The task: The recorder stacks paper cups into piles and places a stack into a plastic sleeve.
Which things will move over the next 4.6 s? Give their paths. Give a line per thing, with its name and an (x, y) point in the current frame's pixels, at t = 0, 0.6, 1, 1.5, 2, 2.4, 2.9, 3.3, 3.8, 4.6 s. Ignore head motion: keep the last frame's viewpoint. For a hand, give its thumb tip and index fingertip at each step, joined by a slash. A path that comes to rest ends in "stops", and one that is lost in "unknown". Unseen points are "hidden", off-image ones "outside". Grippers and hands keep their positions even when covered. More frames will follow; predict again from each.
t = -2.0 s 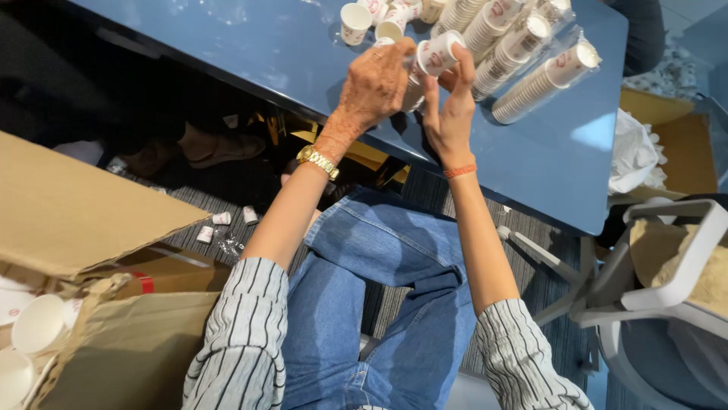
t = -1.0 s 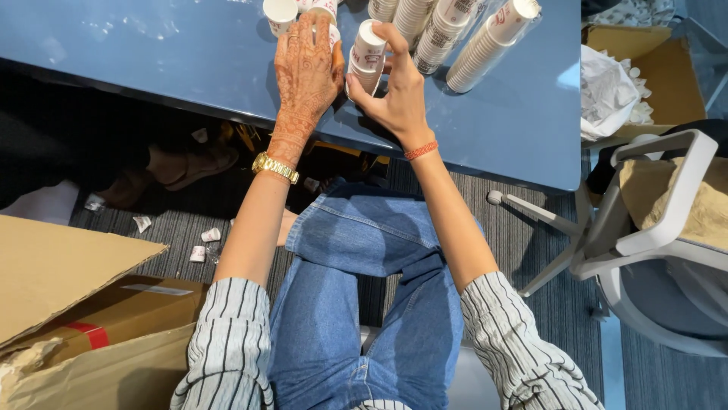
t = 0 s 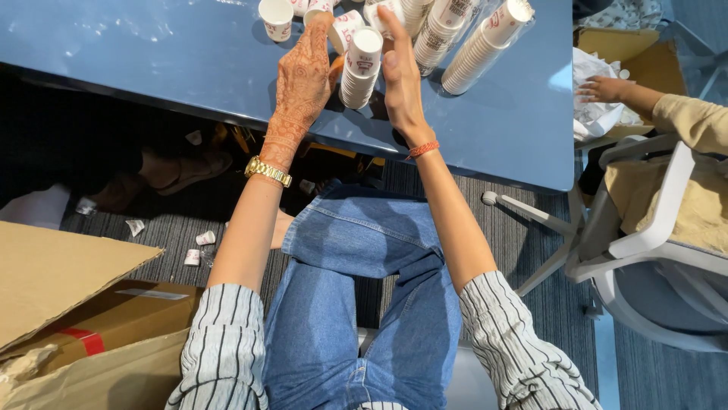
tall stack of white paper cups: (359, 79) (359, 79) (362, 69) (359, 75) (357, 74) (356, 76) (356, 75) (355, 70) (355, 70) (356, 64)
white paper cup with red print: (384, 15) (374, 29) (367, 28) hidden hidden hidden hidden hidden hidden hidden
white paper cup with red print: (346, 31) (343, 26) (313, 12) outside (362, 37) (364, 36) (358, 34) (358, 34) (358, 34) hidden
left hand: (345, 56)/(328, 15) (350, 62)/(327, 15) (327, 32)/(294, 6) (363, 20)/(334, 3) (370, 66)/(345, 42) (370, 83)/(343, 43) (318, 54)/(337, 46) (296, 37)/outside (298, 38)/outside (349, 80)/(375, 13)
right hand: (393, 60)/(377, 13) (336, 86)/(363, 43) (344, 78)/(359, 52) (342, 104)/(346, 56) (347, 111)/(338, 71) (354, 116)/(353, 93) (355, 114)/(336, 100) (353, 115)/(335, 99) (348, 113)/(333, 99) (349, 116)/(346, 96)

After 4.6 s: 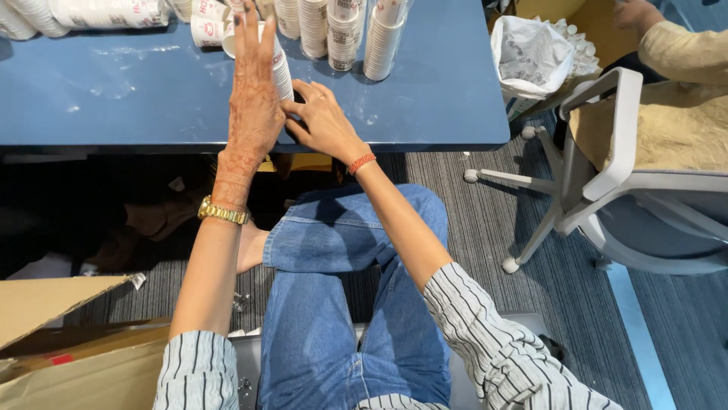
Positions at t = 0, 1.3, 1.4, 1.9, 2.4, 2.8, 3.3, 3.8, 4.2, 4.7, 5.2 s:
tall stack of white paper cups: (280, 75) (390, 94) stops
white paper cup with red print: (232, 41) (232, 41) (232, 41) (270, 64) (273, 71) (280, 75) stops
white paper cup with red print: hidden (217, 35) (217, 35) (217, 35) (217, 35) (217, 35) (229, 35) (240, 35) (248, 36) (248, 52) (245, 42)
white paper cup with red print: hidden outside outside outside outside outside outside (240, 12) (226, 17) (221, 37) (212, 38)
left hand: (277, 90)/(272, 25) (282, 79)/(258, 28) (282, 79)/(258, 34) (274, 78)/(257, 54) (289, 81)/(248, 51) (239, 52)/(186, 34) (267, 44)/outside (251, 49)/(232, 30) (242, 62)/(230, 37) (244, 74)/(215, 50) (242, 65)/(215, 41)
right hand: (288, 122)/(281, 105) (340, 232)/(338, 221) (340, 232)/(338, 221) (340, 227)/(338, 219) (339, 228)/(338, 219) (343, 227)/(341, 218) (347, 222)/(346, 212) (346, 224)/(347, 214) (346, 228)/(346, 218) (348, 225)/(349, 215) (332, 163)/(329, 152)

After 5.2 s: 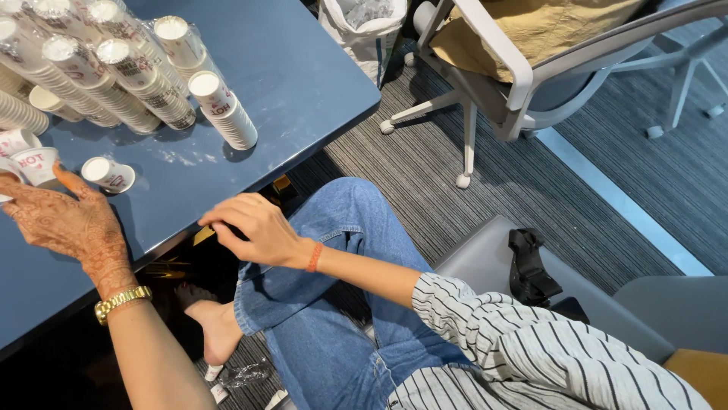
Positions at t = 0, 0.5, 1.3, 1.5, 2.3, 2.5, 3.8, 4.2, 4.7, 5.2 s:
white paper cup with red print: (108, 175) (108, 175) (79, 234) (23, 262) (23, 262) (23, 262) (23, 262) (23, 262) hidden hidden
white paper cup with red print: (38, 166) (55, 152) (29, 161) (40, 162) (95, 172) (120, 161) (100, 199) (92, 201) (92, 201) hidden
white paper cup with red print: (7, 178) (29, 153) outside (2, 168) (43, 167) (48, 166) (58, 168) (46, 158) (54, 152) (79, 181)
white paper cup with red print: hidden hidden hidden hidden hidden hidden hidden hidden (31, 170) (22, 185)
left hand: (65, 182)/(11, 180) (78, 156)/(36, 156) (44, 163)/(13, 167) (54, 164)/(26, 166) (73, 163)/(66, 174) (81, 162)/(74, 178) (95, 162)/(66, 173) (78, 173)/(47, 162) (88, 166)/(75, 158) (23, 199)/(3, 189)
right hand: (217, 229)/(206, 221) (158, 204)/(155, 137) (120, 222)/(103, 176) (99, 204)/(91, 156) (107, 164)/(103, 146) (119, 157)/(129, 136) (97, 223)/(113, 184) (90, 208)/(68, 138) (92, 197)/(63, 144) (120, 208)/(93, 191)

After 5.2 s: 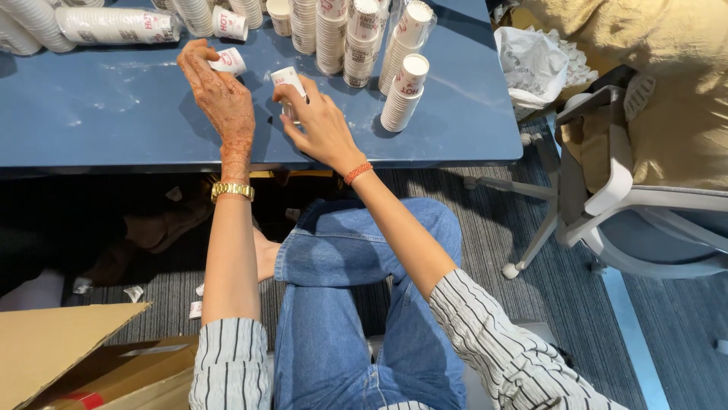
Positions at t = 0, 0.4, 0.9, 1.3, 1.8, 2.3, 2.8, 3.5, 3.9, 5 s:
white paper cup with red print: (288, 83) (288, 78) (286, 88) (283, 101) (283, 101) (283, 101) (283, 101) hidden hidden hidden
white paper cup with red print: (227, 61) (232, 65) (229, 68) (248, 71) (264, 80) (268, 67) (289, 65) (283, 84) (274, 85) hidden
white paper cup with red print: hidden hidden hidden hidden hidden hidden (270, 72) (257, 58) (245, 51) (258, 72)
left hand: (219, 71)/(217, 57) (221, 69)/(215, 61) (238, 62)/(214, 60) (243, 57)/(229, 53) (252, 76)/(258, 59) (259, 68)/(254, 55) (262, 63)/(263, 61) (254, 59)/(243, 62) (239, 58)/(223, 62) (288, 81)/(242, 61)
right hand: (282, 119)/(277, 95) (275, 117)/(274, 87) (281, 109)/(279, 61) (260, 124)/(274, 63) (263, 132)/(271, 68) (266, 125)/(282, 66) (271, 116)/(287, 54) (285, 120)/(276, 96) (288, 123)/(273, 113) (287, 116)/(284, 95)

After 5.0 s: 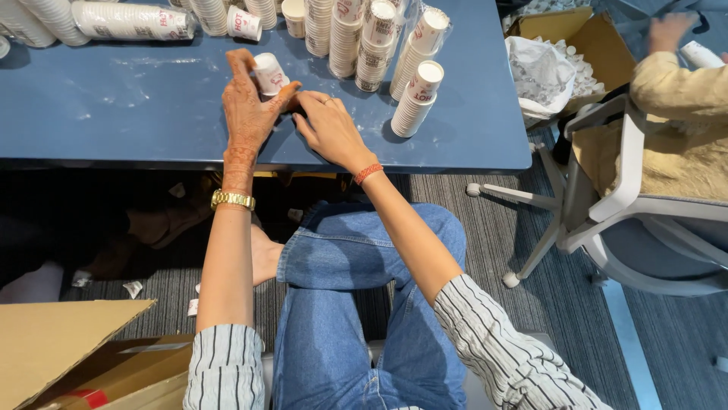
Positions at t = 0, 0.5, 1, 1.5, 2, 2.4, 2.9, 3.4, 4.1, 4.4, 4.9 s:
white paper cup with red print: (270, 74) (258, 86) stops
white paper cup with red print: (243, 24) (243, 24) (243, 24) (241, 31) (234, 41) (232, 39) (225, 54) (220, 67) (232, 66) (225, 58) (225, 58)
white paper cup with red print: hidden hidden hidden hidden hidden hidden hidden hidden (220, 76) (222, 78) (207, 68)
white paper cup with red print: (295, 16) (295, 16) (295, 16) (269, 17) (269, 17) (273, 9) (302, 62) (309, 81) (304, 82) (303, 83) (321, 78)
left hand: (299, 83)/(254, 63) (234, 52)/(228, 57) (232, 48)/(236, 34) (236, 44)/(233, 35) (236, 55)/(214, 38) (242, 61)/(215, 28) (238, 68)/(206, 51) (231, 68)/(206, 48) (238, 81)/(209, 65) (233, 79)/(215, 64) (207, 67)/(199, 63)
right hand: (297, 118)/(294, 97) (298, 114)/(295, 90) (290, 60)/(263, 18) (288, 58)/(272, 41) (278, 67)/(261, 21) (283, 57)/(285, 10) (296, 83)/(299, 74) (298, 96)/(309, 78) (296, 96)/(305, 77) (295, 94)/(310, 86) (297, 89)/(299, 74)

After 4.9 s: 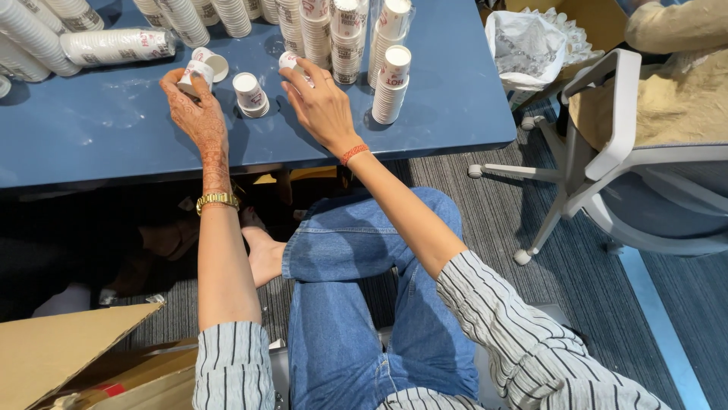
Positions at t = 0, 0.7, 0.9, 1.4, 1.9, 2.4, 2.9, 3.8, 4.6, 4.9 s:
white paper cup with red print: (196, 77) (198, 69) (199, 64) (258, 79) (256, 76) (258, 73) (261, 80) (269, 84) hidden hidden
white paper cup with red print: hidden (292, 95) (291, 96) (291, 99) (286, 102) (283, 103) (293, 107) (300, 81) (280, 85) (281, 84)
left hand: (195, 76)/(187, 73) (214, 73)/(186, 72) (216, 72)/(188, 76) (273, 90)/(255, 61) (267, 90)/(242, 61) (266, 89)/(244, 57) (274, 88)/(255, 60) (284, 93)/(265, 62) (299, 113)/(250, 42) (255, 72)/(223, 42)
right hand: (285, 86)/(285, 71) (287, 103)/(288, 76) (284, 100)/(289, 74) (279, 109)/(292, 88) (279, 116)/(277, 82) (282, 120)/(274, 83) (287, 119)/(286, 89) (297, 94)/(303, 68) (282, 98)/(279, 70) (300, 75)/(301, 48)

